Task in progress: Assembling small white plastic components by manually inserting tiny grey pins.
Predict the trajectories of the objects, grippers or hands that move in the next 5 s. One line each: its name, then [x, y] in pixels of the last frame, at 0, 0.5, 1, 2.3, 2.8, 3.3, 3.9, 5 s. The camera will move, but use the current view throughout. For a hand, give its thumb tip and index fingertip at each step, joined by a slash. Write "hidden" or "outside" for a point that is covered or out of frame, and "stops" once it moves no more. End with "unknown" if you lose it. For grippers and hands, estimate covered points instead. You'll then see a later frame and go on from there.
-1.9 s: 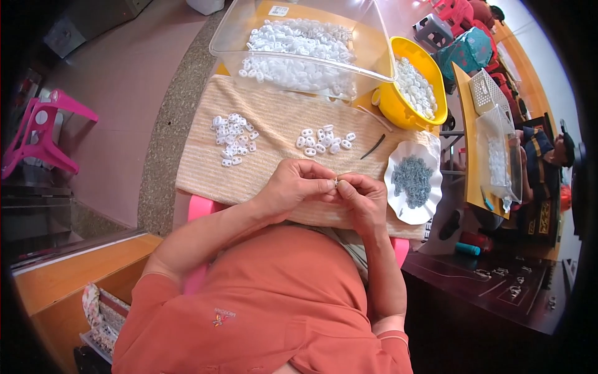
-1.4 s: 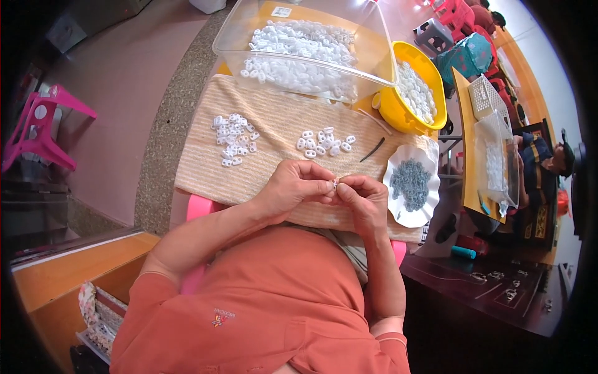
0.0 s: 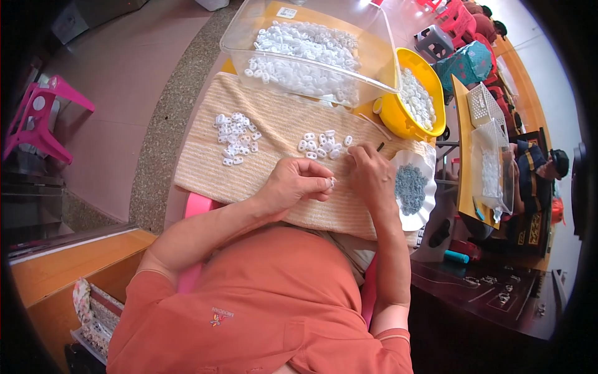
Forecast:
white oval two-hole plastic shell: [347, 152] [348, 159] [353, 163] [347, 164] [339, 177] [342, 178] hidden [337, 182]
right hand: [352, 160]/[354, 154] [359, 159]/[358, 153] [350, 162]/[351, 159] [348, 172]/[349, 157] [338, 184]/[338, 170] [340, 186]/[340, 170] unknown

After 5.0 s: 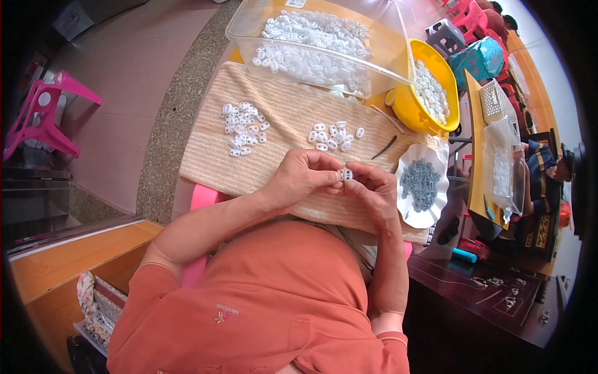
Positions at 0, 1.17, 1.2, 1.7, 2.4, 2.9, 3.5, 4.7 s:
white oval two-hole plastic shell: [348, 175] [351, 177] [351, 177] [350, 184] [423, 128] hidden hidden hidden
left hand: [338, 175]/[342, 170] [342, 176]/[345, 172] [342, 176]/[345, 173] [344, 182]/[341, 183] [341, 172]/[341, 168] [331, 160]/[331, 154] [274, 138]/[271, 132] [265, 123]/[263, 121]
right hand: [347, 181]/[346, 165] [352, 184]/[349, 166] [351, 185]/[349, 166] [348, 195]/[347, 173] [422, 131]/[425, 126] [369, 143]/[372, 134] [410, 190]/[411, 184] [420, 200]/[423, 194]

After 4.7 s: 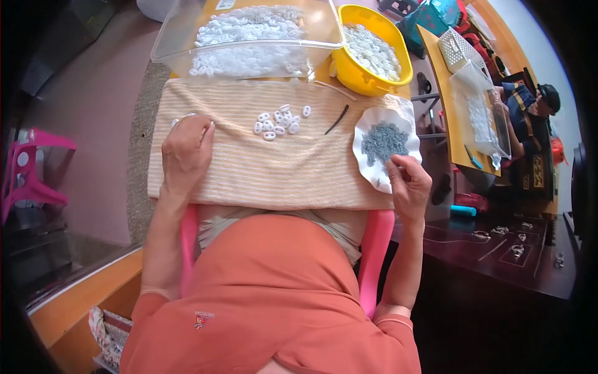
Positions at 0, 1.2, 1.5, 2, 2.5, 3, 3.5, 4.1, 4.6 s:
small white plastic insert: hidden [243, 137] [245, 140] [273, 160] [287, 166] [301, 157] [305, 165] stops
left hand: [211, 128]/[208, 127] [242, 144]/[240, 139] [245, 146]/[244, 139] [271, 165]/[270, 157] [283, 166]/[285, 161] [296, 159]/[297, 153] [298, 167]/[305, 160] stops
right hand: [390, 165]/[392, 158] [385, 183]/[387, 179] [390, 180]/[390, 174] [391, 174]/[392, 169] [393, 171]/[393, 168] [361, 166]/[360, 161] [315, 164]/[309, 161] stops

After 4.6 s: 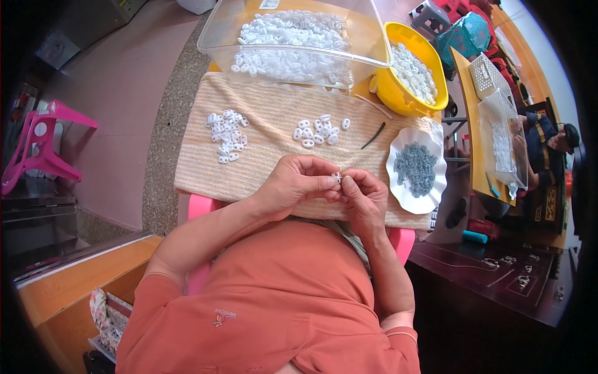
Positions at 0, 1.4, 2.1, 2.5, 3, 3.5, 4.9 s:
white oval two-hole plastic shell: [346, 123] [346, 123] [346, 123] [346, 123] [346, 123] [346, 123] [351, 139]
right hand: [348, 178]/[342, 176] [347, 179]/[341, 175] [345, 180]/[338, 177] [344, 181]/[340, 180] [348, 175]/[344, 173] [353, 126]/[355, 119] [358, 142]/[352, 133]

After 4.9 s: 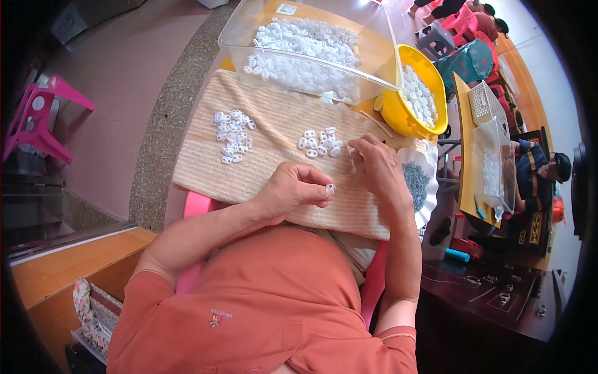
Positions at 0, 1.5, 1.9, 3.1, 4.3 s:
white oval two-hole plastic shell: [353, 153] [342, 182] hidden [338, 184] [338, 189]
right hand: [358, 156]/[353, 147] [342, 190]/[340, 173] unknown

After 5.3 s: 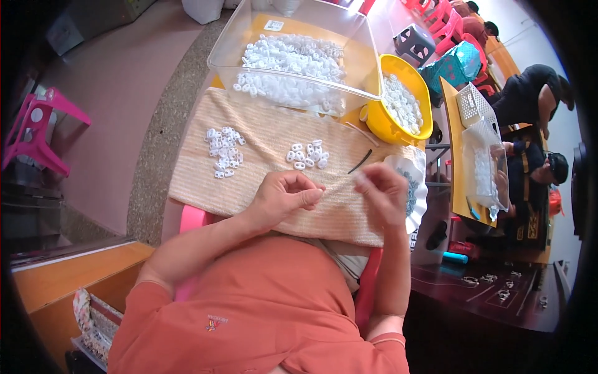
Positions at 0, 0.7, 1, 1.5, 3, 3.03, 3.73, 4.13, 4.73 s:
small white plastic insert: hidden hidden hidden hidden hidden hidden [275, 151] [288, 164] [302, 188]
left hand: [317, 193]/[316, 193] [253, 151]/[248, 144] [239, 146]/[232, 140] [244, 141]/[242, 135] [245, 134]/[245, 128] [245, 134]/[245, 128] [270, 155]/[273, 147] [280, 168]/[284, 162] [300, 181]/[300, 179]
right hand: [358, 177]/[361, 174] [392, 182]/[395, 173] [396, 195]/[399, 186] [393, 199]/[394, 192] [391, 214]/[393, 206] [391, 213]/[393, 205] [393, 208]/[391, 200] [400, 210]/[399, 204] [368, 205]/[367, 202]

